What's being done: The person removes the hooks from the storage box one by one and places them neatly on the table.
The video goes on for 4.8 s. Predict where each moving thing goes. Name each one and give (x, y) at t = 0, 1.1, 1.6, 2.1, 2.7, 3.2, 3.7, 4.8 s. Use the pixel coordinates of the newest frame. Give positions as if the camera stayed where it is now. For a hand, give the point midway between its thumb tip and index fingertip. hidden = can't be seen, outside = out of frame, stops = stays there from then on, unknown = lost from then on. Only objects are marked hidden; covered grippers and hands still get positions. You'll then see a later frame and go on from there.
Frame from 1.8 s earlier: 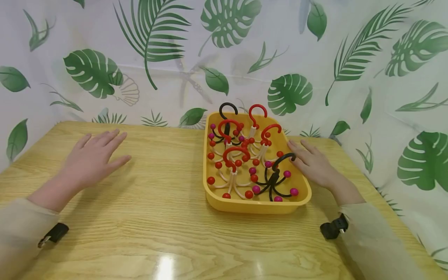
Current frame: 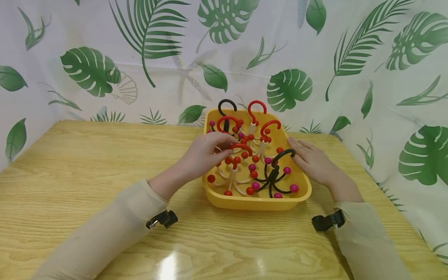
red and cream multi-prong hook: (233, 172) (214, 146) (185, 132) (164, 128) (158, 121) (153, 121) stops
left hand: (242, 148) (224, 117) (193, 106) (174, 107) (164, 102) (158, 102) (160, 98) (255, 131)

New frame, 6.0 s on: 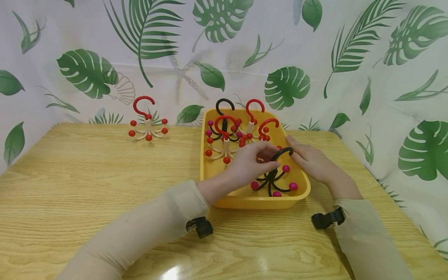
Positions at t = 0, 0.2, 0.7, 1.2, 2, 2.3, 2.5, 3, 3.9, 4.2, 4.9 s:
black hook with pink ball tips: (272, 173) (273, 172) (273, 173) (274, 167) (245, 136) (222, 125) (205, 121) (181, 112) (180, 119) (180, 121) (182, 125)
left hand: (282, 157) (282, 158) (280, 157) (280, 150) (247, 116) (221, 104) (206, 99) (184, 93) (187, 104) (187, 108) (190, 113)

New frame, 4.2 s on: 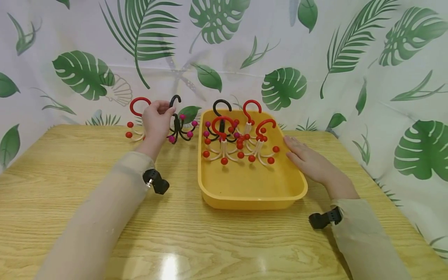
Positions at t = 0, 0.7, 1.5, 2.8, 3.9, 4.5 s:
left hand: (184, 109) (187, 114) (185, 113) (225, 120) (228, 122) (224, 112)

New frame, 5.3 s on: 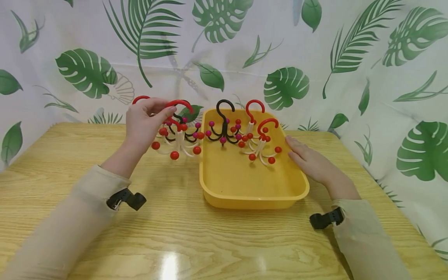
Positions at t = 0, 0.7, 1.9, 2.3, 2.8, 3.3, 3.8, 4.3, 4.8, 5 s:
red and cream multi-prong hook: (180, 135) (148, 141) (142, 144) stops
left hand: (186, 109) (155, 117) (149, 122) (149, 119) (161, 104) (200, 107) (225, 114) (227, 111) (231, 111) (231, 113)

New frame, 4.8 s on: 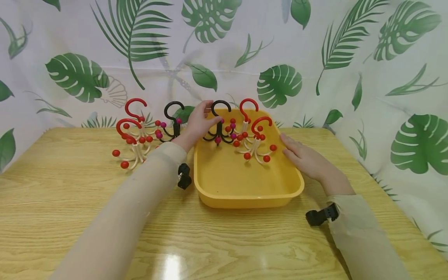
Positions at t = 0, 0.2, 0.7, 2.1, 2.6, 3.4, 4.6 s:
black hook with pink ball tips: (219, 126) (219, 126) (218, 126) (204, 121) (177, 128) (168, 143) (172, 149)
left hand: (225, 111) (224, 112) (224, 114) (206, 106) (181, 114) (170, 126) (173, 132)

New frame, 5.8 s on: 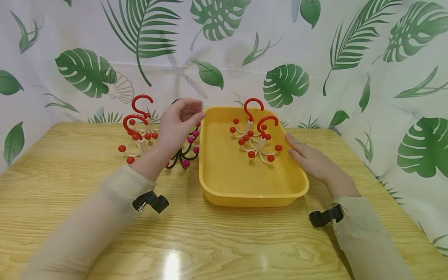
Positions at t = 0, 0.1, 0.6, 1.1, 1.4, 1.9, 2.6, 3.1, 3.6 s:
red and cream multi-prong hook: (262, 140) (262, 140) (262, 140) (262, 140) (262, 140) (262, 142) (263, 145) (260, 158) (247, 153)
left hand: (212, 112) (219, 115) (249, 125) (262, 130) (264, 129) (270, 132) (271, 135) (269, 137) (250, 130)

